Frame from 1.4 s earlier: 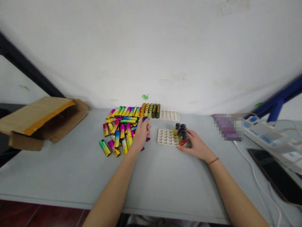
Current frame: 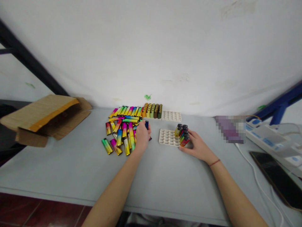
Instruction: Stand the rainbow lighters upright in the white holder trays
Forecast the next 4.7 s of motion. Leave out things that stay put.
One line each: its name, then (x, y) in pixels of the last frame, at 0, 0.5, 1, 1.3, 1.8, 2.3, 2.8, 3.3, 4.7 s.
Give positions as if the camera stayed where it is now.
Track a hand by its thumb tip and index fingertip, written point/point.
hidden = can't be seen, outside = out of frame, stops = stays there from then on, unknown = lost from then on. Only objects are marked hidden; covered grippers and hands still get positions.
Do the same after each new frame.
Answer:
blue-gold lighter: (147, 125) (157, 127) (170, 136) (171, 137) (178, 135) stops
red-gold lighter: (142, 141) (142, 141) (142, 141) (142, 141) (142, 141) (142, 141) (142, 141) (146, 139) (144, 127)
left hand: (144, 119)/(147, 127) (159, 125)/(161, 125) (174, 138)/(176, 134) (176, 138)/(176, 133) (171, 137)/(180, 131) (148, 126)/(152, 121) (138, 143)/(144, 138) (143, 139)/(146, 138) (142, 117)/(145, 129)

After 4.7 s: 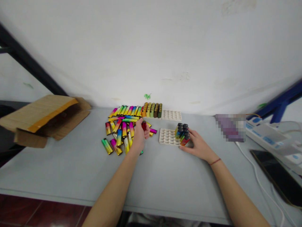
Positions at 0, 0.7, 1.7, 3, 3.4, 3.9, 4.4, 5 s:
red-gold lighter: (144, 127) (143, 126) (147, 127) (178, 138) stops
green-gold lighter: (141, 151) (141, 151) (141, 151) (141, 151) (141, 151) (141, 148) (161, 118) (158, 128)
left hand: (142, 117)/(146, 129) (140, 118)/(143, 129) (144, 118)/(150, 126) (174, 138)/(181, 133) (151, 128)/(155, 127) (136, 149)/(142, 148) (158, 120)/(160, 127) (157, 119)/(160, 131)

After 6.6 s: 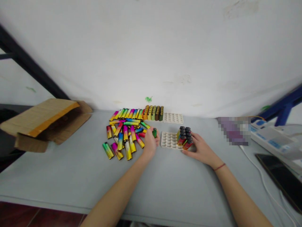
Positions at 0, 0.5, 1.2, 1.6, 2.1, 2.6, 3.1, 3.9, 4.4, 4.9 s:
green-gold lighter: (155, 133) (159, 131) (176, 144) (178, 144) (181, 144) stops
magenta-gold lighter: (133, 132) (133, 132) (133, 132) (133, 132) (133, 132) (134, 129) (139, 125) (150, 129) stops
left hand: (153, 126)/(156, 136) (163, 128)/(163, 131) (183, 147)/(183, 143) (182, 146)/(182, 141) (164, 135)/(166, 135) (137, 129)/(131, 130) (142, 125)/(140, 123) (149, 121)/(150, 131) (148, 122)/(150, 130) (147, 119)/(151, 126)

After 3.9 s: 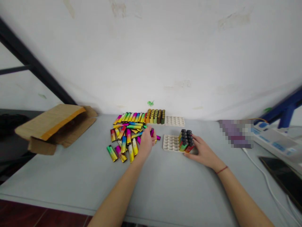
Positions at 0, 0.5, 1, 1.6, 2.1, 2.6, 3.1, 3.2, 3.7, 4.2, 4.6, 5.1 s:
magenta-gold lighter: (152, 132) (152, 133) (153, 133) (146, 133) (167, 133) (173, 135) (177, 134) stops
magenta-gold lighter: (122, 132) (122, 132) (122, 132) (122, 132) (122, 132) (122, 132) (122, 132) (122, 132) (131, 131) (151, 125) (149, 134) (146, 136)
left hand: (151, 124)/(152, 134) (151, 126)/(152, 133) (149, 122)/(153, 129) (143, 125)/(148, 135) (169, 133)/(168, 131) (174, 136)/(177, 132) (166, 133)/(168, 127) (145, 131)/(142, 127) (133, 132)/(129, 132) (155, 122)/(155, 127) (146, 125)/(152, 134) (144, 130)/(148, 136)

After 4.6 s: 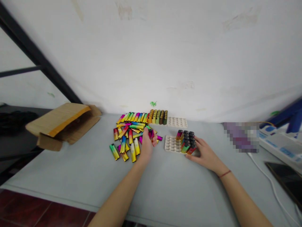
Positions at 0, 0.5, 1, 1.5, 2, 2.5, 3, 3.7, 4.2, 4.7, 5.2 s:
magenta-gold lighter: (151, 134) (149, 135) (148, 136) (155, 133) (173, 137) (174, 136) (179, 138) stops
blue-gold lighter: (123, 144) (123, 144) (123, 144) (123, 144) (123, 144) (123, 144) (123, 144) (124, 141) (142, 128) (150, 134) (148, 135)
left hand: (149, 125)/(154, 134) (146, 130)/(150, 136) (146, 130)/(150, 137) (157, 131)/(159, 133) (176, 138)/(178, 135) (175, 137)/(176, 133) (176, 139)/(182, 133) (128, 139)/(123, 139) (140, 122)/(142, 125) (149, 125)/(153, 136) (145, 129)/(150, 137)

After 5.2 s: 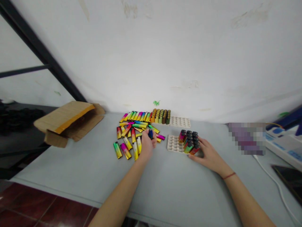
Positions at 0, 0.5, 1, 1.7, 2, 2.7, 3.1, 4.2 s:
blue-gold lighter: (151, 134) (151, 135) (150, 135) (175, 140) (178, 140) (181, 140) stops
purple-gold lighter: (147, 143) (147, 143) (147, 143) (147, 143) (147, 143) (146, 143) (146, 143) (159, 134)
left hand: (148, 128)/(153, 136) (147, 126)/(152, 137) (148, 127)/(153, 136) (178, 141)/(179, 138) (181, 142)/(182, 136) (163, 138)/(161, 135) (149, 140)/(142, 143) (162, 135)/(160, 134)

